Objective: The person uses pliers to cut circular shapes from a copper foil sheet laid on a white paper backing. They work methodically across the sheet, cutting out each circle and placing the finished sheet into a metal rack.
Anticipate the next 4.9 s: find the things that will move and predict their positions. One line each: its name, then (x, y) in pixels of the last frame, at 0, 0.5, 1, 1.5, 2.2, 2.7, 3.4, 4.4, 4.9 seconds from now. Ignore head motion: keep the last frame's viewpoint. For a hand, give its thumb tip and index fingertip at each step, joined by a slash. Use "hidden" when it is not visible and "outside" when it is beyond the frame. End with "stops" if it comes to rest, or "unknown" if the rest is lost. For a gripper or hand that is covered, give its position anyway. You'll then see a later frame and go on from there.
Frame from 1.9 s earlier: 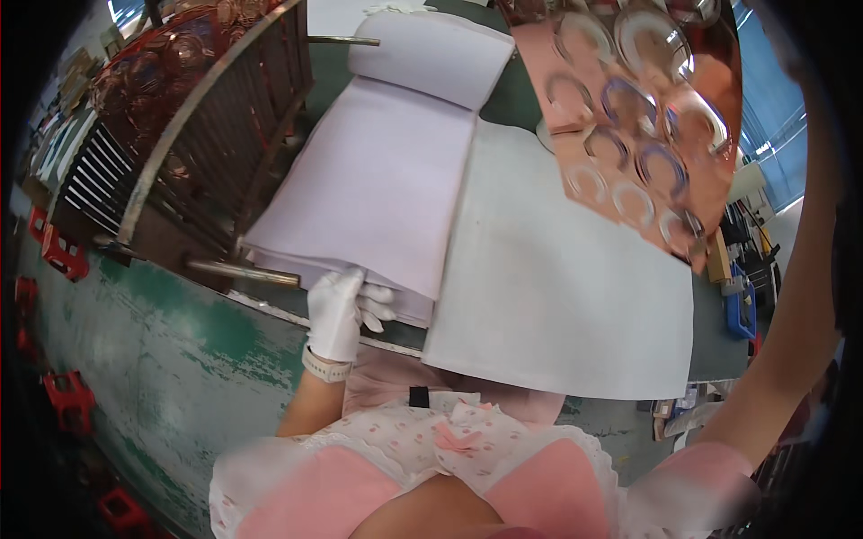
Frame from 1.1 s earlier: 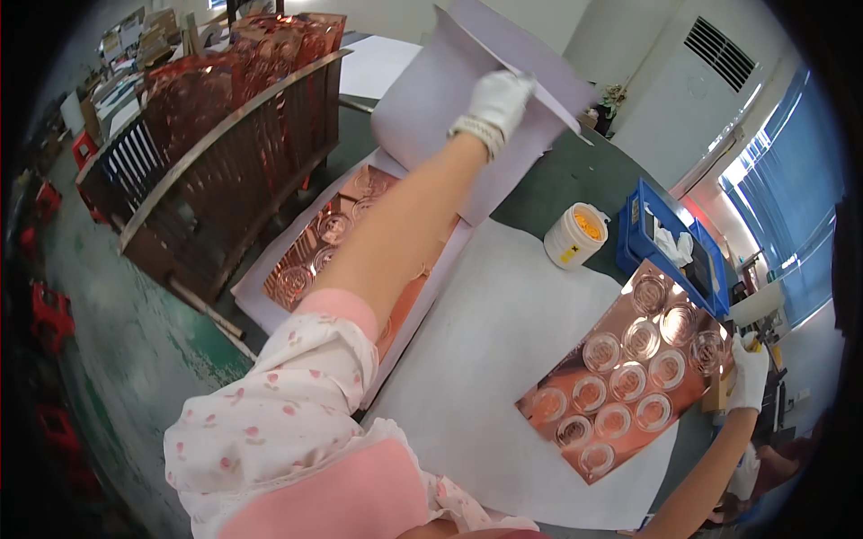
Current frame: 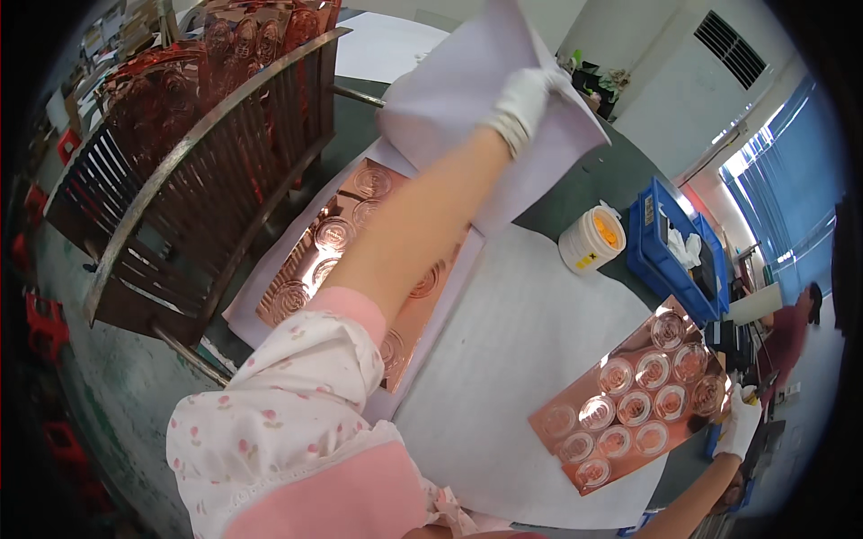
embossed copper foil sheet: (634, 395) (622, 402) (603, 416) stops
yellow-handled pliers: (758, 392) (720, 382) (699, 326) (561, 158) (429, 147) (431, 137) (438, 143) (451, 40) (668, 283)
pale lavender paper sheet: (479, 121) (482, 143) (482, 144) (358, 281) (354, 281) (354, 279) (356, 283) (361, 280) (363, 289)
left hand: (561, 77)/(565, 82) (485, 92)/(491, 91) (524, 156)/(529, 160) (374, 370)/(386, 370) (345, 398)/(335, 420) (345, 406)/(346, 416) (343, 405)/(340, 424) (339, 401)/(346, 424) (344, 445)/(334, 455)
right hand: (738, 387)/(741, 393) (709, 378)/(711, 379) (673, 322)/(682, 321) (531, 167)/(550, 181) (449, 153)/(450, 144) (451, 139)/(444, 125) (461, 156)/(444, 134) (430, 62)/(421, 29) (651, 265)/(644, 261)

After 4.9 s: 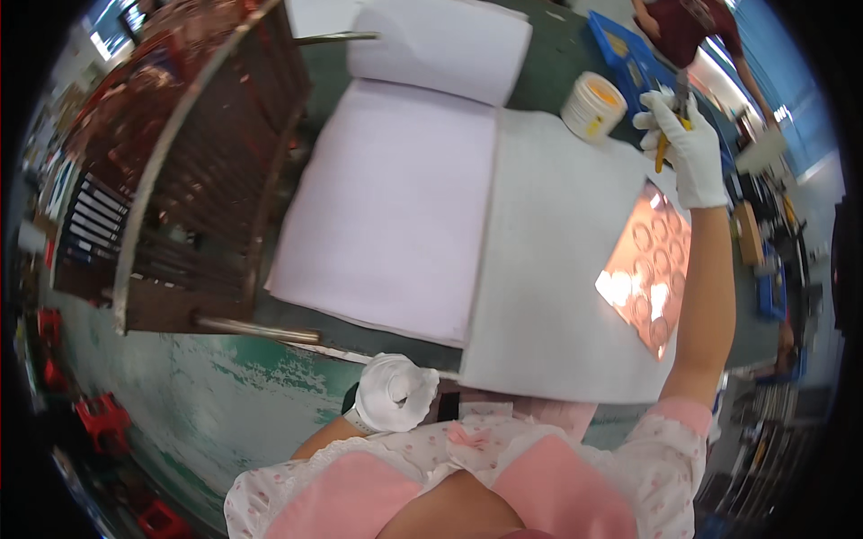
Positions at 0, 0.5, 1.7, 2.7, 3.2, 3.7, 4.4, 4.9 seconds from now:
embossed copper foil sheet: (651, 269) (651, 269) (606, 303) (582, 291) (574, 301) (564, 309) (566, 313) (560, 308)
yellow-handled pliers: (676, 115) (694, 331) (674, 350) (648, 411) (632, 394) (584, 433) (571, 434) (573, 432)
left hand: (429, 376)/(422, 391) (606, 283)/(595, 265) (601, 382)/(616, 340) (578, 406)/(572, 410) (588, 392)/(577, 412) (570, 397)/(563, 414) (576, 408)/(573, 405) (566, 393)/(563, 404)
right hand: (653, 100)/(645, 101) (700, 318)/(691, 314) (670, 337)/(664, 329) (638, 398)/(629, 401) (608, 392)/(609, 387) (568, 450)/(578, 437) (559, 438)/(572, 440) (557, 444)/(564, 442)

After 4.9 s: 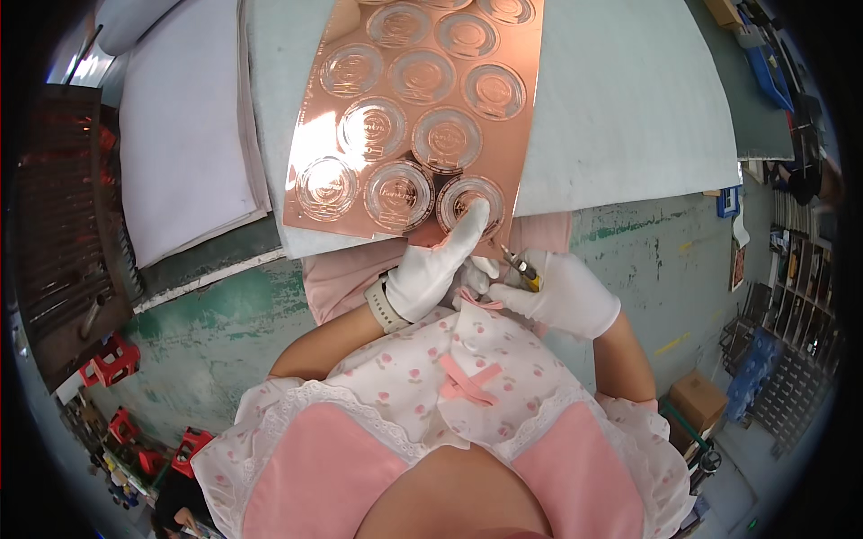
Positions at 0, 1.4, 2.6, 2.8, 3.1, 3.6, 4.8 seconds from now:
embossed copper foil sheet: (418, 101) (425, 114) (440, 118) (443, 125) (442, 116) (450, 134) (451, 134)
yellow-handled pliers: (523, 269) (595, 251) outside outside outside outside (591, 3)
left hand: (479, 216)/(494, 231) (485, 263)/(489, 275) (363, 244)/(375, 232) (397, 296)/(409, 280) (508, 173)/(502, 134) (534, 43)/outside (535, 42)/outside
right hand: (498, 295)/(520, 285) (563, 266)/(569, 257) outside outside outside outside outside

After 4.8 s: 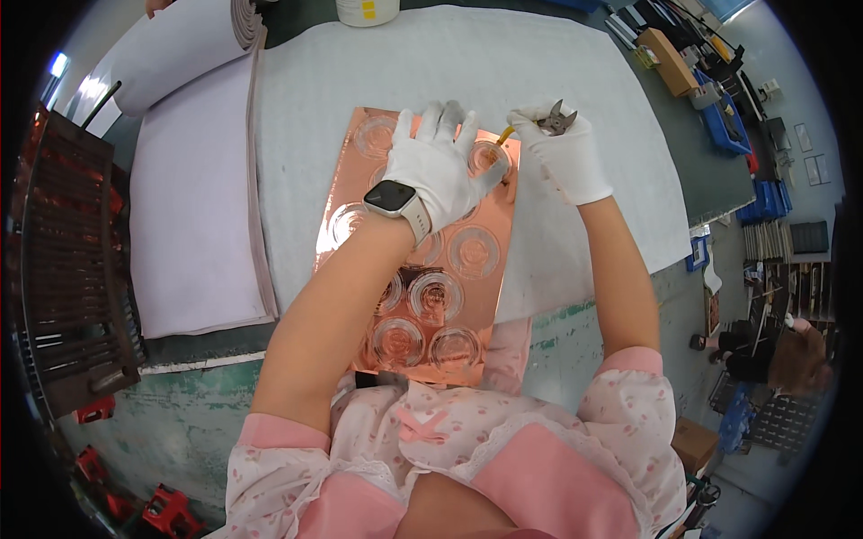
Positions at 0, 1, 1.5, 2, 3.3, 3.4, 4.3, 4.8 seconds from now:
embossed copper foil sheet: (426, 248) (418, 241) (385, 285) (362, 291) (315, 431) (319, 426) (353, 455) (360, 467)
yellow-handled pliers: (547, 124) (545, 103) (590, 150) (533, 165) hidden hidden outside hidden
left hand: (498, 167)/(467, 113) (296, 412)/(340, 409) (358, 362)/(376, 351) (319, 340)/(314, 314) (141, 379)/(165, 274) (144, 374)/(169, 272) (163, 392)/(184, 300) (160, 400)/(180, 305)
right hand: (519, 122)/(518, 117) (509, 90)/(514, 111) (592, 95)/(578, 110) (494, 173)/(517, 178) unknown

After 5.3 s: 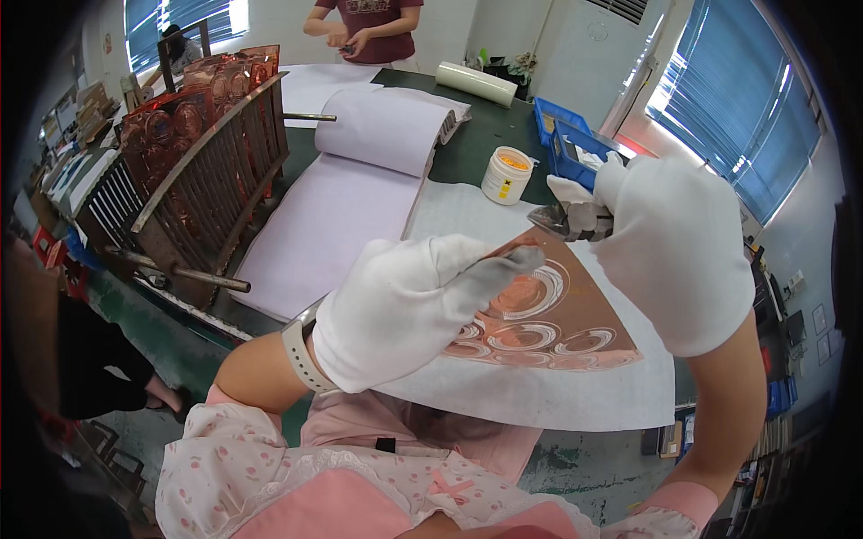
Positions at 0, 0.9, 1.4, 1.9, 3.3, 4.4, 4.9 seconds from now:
embossed copper foil sheet: (542, 317) (555, 296) (553, 295) (549, 291) (535, 257) (558, 263) (556, 263)
yellow-handled pliers: (574, 222) (605, 170) (598, 170) (597, 168) (587, 314) (628, 161) (628, 154)
left hand: (493, 275)/(511, 261) (534, 240)/(553, 211) (539, 243)/(536, 226) (535, 237)/(531, 221) (509, 152)/(507, 142) (554, 192)/(567, 177) (542, 195)/(562, 180)
right hand: (610, 228)/(619, 220) (641, 166)/(646, 160) (638, 170)/(638, 156) (630, 154)/(636, 154) (577, 319)/(582, 328) (662, 169)/(665, 154) (657, 168)/(669, 154)

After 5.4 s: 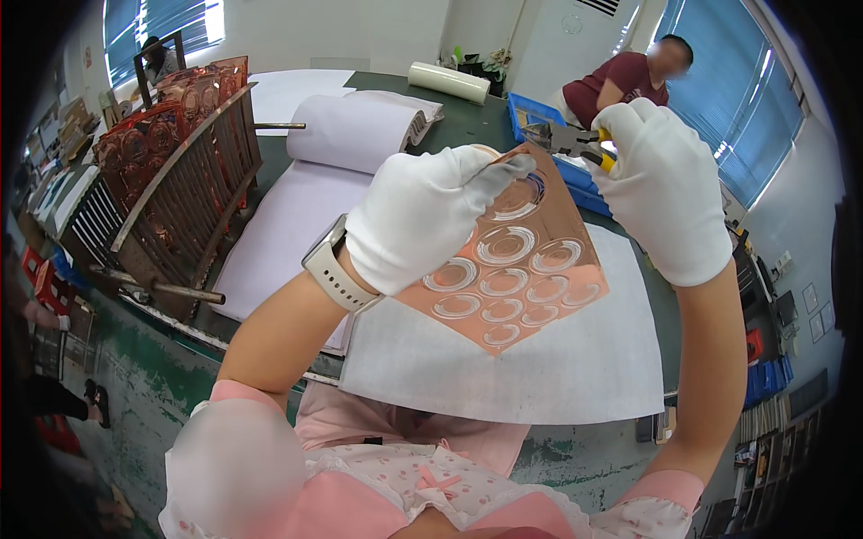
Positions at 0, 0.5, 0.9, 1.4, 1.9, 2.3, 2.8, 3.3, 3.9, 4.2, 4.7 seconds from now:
embossed copper foil sheet: (507, 256) (504, 254) (505, 255) (505, 255) (519, 259) (502, 251) (499, 217) (500, 282) (518, 272) (516, 275) (534, 286)
yellow-handled pliers: (573, 141) (571, 139) (572, 138) (571, 138) (584, 140) (655, 102) (613, 290) (642, 306) (661, 304) (670, 305) (673, 202)
left hand: (482, 190)/(506, 173) (478, 192)/(505, 172) (479, 190)/(505, 170) (488, 189)/(510, 171) (485, 194)/(526, 175) (477, 173)/(504, 147) (398, 99)/(417, 115) (343, 272)/(359, 262) (414, 193)/(389, 146) (557, 198)/(547, 194) (573, 222)/(583, 212)
right hand: (606, 149)/(616, 134) (604, 141)/(614, 133) (607, 140)/(615, 135) (606, 135)/(619, 134) (620, 138)/(619, 130) (646, 120)/(660, 117) (622, 268)/(610, 260) (610, 303)/(613, 297) (620, 302)/(625, 294) (638, 300)/(643, 293) (678, 215)/(693, 199)

